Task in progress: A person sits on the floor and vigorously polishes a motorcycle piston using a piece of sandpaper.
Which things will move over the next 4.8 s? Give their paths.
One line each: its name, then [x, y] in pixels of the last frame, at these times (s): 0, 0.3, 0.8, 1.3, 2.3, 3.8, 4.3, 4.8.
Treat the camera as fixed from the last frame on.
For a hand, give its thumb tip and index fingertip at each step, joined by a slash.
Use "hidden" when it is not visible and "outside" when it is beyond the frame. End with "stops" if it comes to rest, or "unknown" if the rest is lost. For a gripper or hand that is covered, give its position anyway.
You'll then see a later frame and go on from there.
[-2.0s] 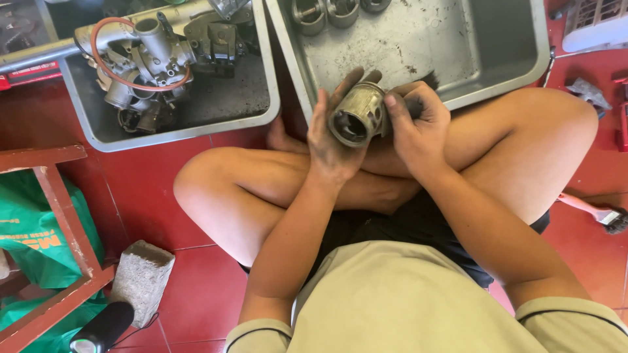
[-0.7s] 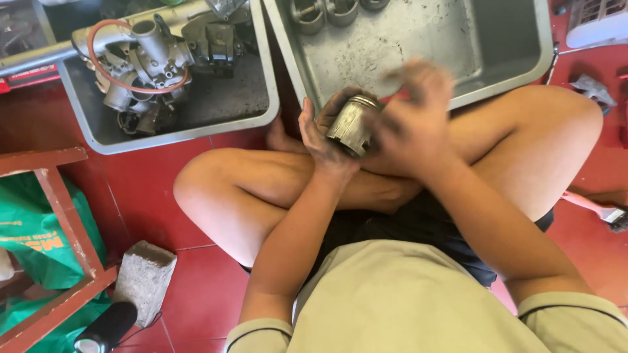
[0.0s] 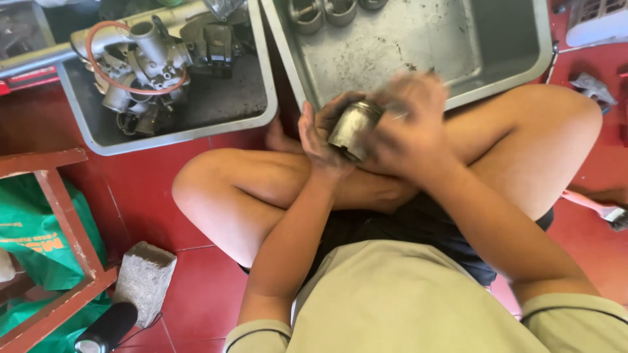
silver metal piston: [354, 129] [354, 131] [356, 134] [365, 140] [366, 139] [361, 138] [362, 142] [356, 137]
dark piece of sandpaper: [373, 137] [381, 122] [381, 122] [387, 133] [374, 146] [379, 138] [382, 135] [383, 125]
left hand: [303, 108]/[354, 95] [301, 108]/[357, 97] [310, 109]/[354, 101] [342, 133]/[356, 87] [362, 150]/[366, 82] [351, 159]/[342, 88] [341, 167]/[343, 87] [306, 140]/[327, 79]
right hand: [361, 129]/[376, 122] [367, 106]/[397, 108] [366, 109]/[391, 112] [371, 127]/[394, 118] [368, 143]/[373, 131] [361, 130]/[380, 125] [366, 129]/[386, 121] [367, 115]/[389, 113]

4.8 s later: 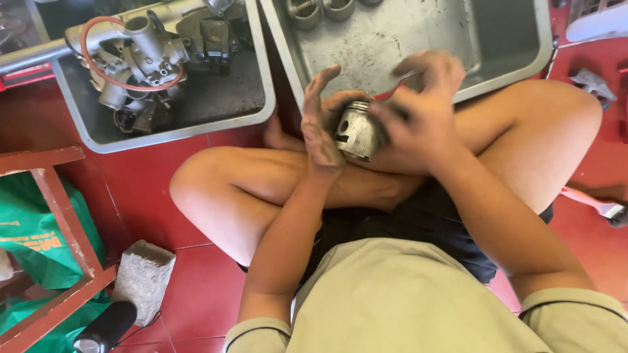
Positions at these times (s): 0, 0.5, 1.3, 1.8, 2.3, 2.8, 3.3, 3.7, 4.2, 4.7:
dark piece of sandpaper: [384, 119] [385, 116] [372, 132] [374, 130] [370, 138] [369, 135] [368, 137] [384, 128] [374, 132] [372, 136]
left hand: [305, 133]/[327, 71] [275, 111]/[331, 75] [293, 107]/[355, 95] [294, 106]/[356, 91] [294, 105]/[357, 95] [295, 105]/[353, 94] [298, 106]/[353, 92] stops
right hand: [368, 108]/[391, 107] [375, 98]/[398, 105] [357, 126]/[378, 122] [361, 124]/[381, 125] [354, 130]/[377, 140] [358, 127]/[379, 140] [354, 127]/[381, 144] [371, 110]/[389, 113] [361, 125]/[386, 140] [360, 127]/[383, 140]

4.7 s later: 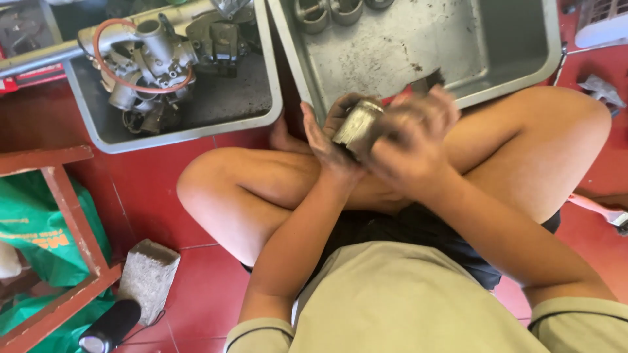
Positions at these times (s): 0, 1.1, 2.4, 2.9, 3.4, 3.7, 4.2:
silver metal piston: [358, 128] [358, 132] [365, 141] [366, 143] [371, 140] [373, 139] [361, 135]
dark piece of sandpaper: [370, 141] [384, 117] [391, 126] [388, 137] [384, 144] [380, 148] [368, 160]
left hand: [298, 109]/[355, 98] [292, 110]/[352, 101] [322, 129]/[352, 96] [334, 146]/[355, 90] [366, 165]/[369, 93] [368, 164]/[369, 93] [303, 137]/[354, 88]
right hand: [358, 133]/[381, 146] [368, 103]/[399, 103] [373, 114]/[401, 110] [366, 134]/[391, 129] [369, 138]/[383, 135] [366, 146]/[382, 146] [352, 151]/[383, 155]

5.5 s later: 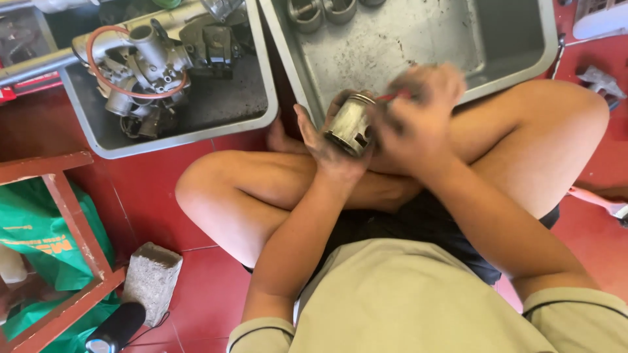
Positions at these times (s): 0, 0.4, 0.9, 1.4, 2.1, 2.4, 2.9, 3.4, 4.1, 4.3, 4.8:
silver metal piston: [352, 124] [358, 109] [364, 117] [353, 119] [360, 132] [359, 132] [364, 130] [361, 130] [360, 121] [363, 122] [383, 106]
dark piece of sandpaper: [381, 120] [391, 123] [373, 145] [379, 149] [365, 154] [372, 142] [378, 137] [382, 129] [363, 150] [384, 137] [421, 97]
left hand: [292, 109]/[350, 90] [322, 93]/[347, 75] [331, 97]/[368, 78] [326, 110]/[351, 80] [340, 124]/[372, 100] [334, 115]/[370, 100] [336, 114]/[373, 99] [326, 108]/[366, 94] [321, 108]/[363, 88] [315, 105]/[365, 85] [342, 94]/[376, 82]
right hand: [364, 100]/[398, 119] [376, 109]/[400, 127] [355, 132]/[380, 134] [361, 144]/[392, 142] [353, 144]/[380, 153] [355, 134]/[384, 136] [355, 136]/[365, 126] [366, 119]/[386, 118] [345, 144]/[373, 162] [366, 119]/[391, 121] [407, 72]/[419, 106]

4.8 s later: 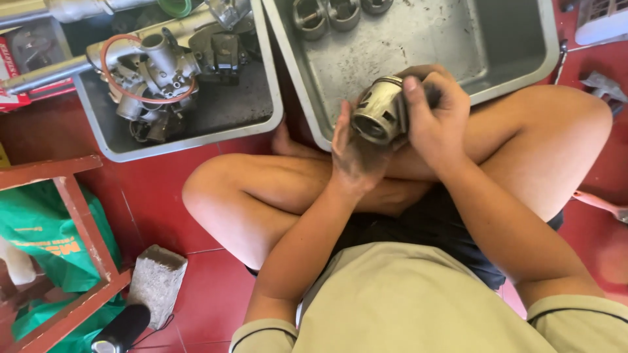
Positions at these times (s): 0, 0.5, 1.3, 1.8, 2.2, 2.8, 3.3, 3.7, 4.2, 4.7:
silver metal piston: [380, 111] [368, 124] [355, 135] [350, 134] [355, 132] [375, 124] [373, 128] [363, 134] [354, 134] [355, 137]
dark piece of sandpaper: [416, 102] [400, 116] [382, 125] [370, 139] [382, 124] [421, 104] [402, 119] [373, 148] [358, 166] [371, 155]
left hand: [339, 99]/[373, 87] [351, 107]/[368, 87] [321, 115]/[358, 100] [322, 117]/[353, 101] [328, 115]/[360, 100] [327, 94]/[368, 83] [359, 109]/[369, 98] [351, 108]/[368, 109] [330, 114]/[366, 107] [331, 109]/[350, 116]
right hand: [402, 77]/[415, 110] [386, 101]/[407, 106] [366, 108]/[399, 121] [352, 131]/[373, 130] [363, 120]/[382, 125] [402, 82]/[417, 109] [389, 107]/[395, 97] [352, 144]/[384, 143] [346, 167]/[374, 173] [346, 155]/[379, 153]

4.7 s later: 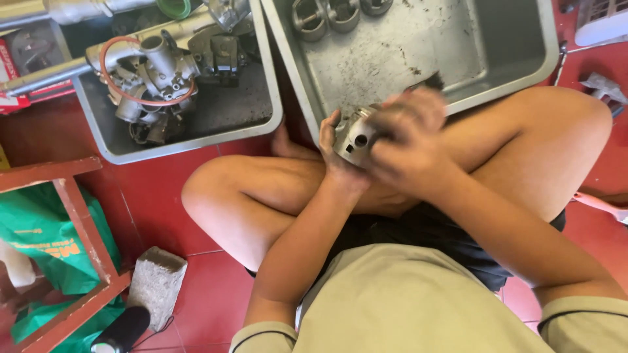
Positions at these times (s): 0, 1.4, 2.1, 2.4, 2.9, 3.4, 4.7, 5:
silver metal piston: [357, 138] [355, 138] [363, 133] [367, 119] [368, 148] [369, 152] [368, 142] [377, 153]
dark piece of sandpaper: [373, 157] [366, 152] [420, 98] [439, 102] [390, 144] [389, 129] [389, 126] [380, 123]
left hand: [333, 110]/[352, 117] [328, 117]/[364, 107] [329, 111]/[366, 100] [344, 123]/[352, 85] [338, 99]/[371, 101] [341, 113]/[372, 113] [335, 128]/[350, 108] [354, 119]/[377, 109]
right hand: [348, 157]/[381, 155] [352, 145]/[379, 152] [406, 85]/[429, 98] [435, 82]/[437, 105] [361, 139]/[392, 146] [370, 135]/[389, 126] [367, 134]/[389, 133] [368, 135]/[390, 128]

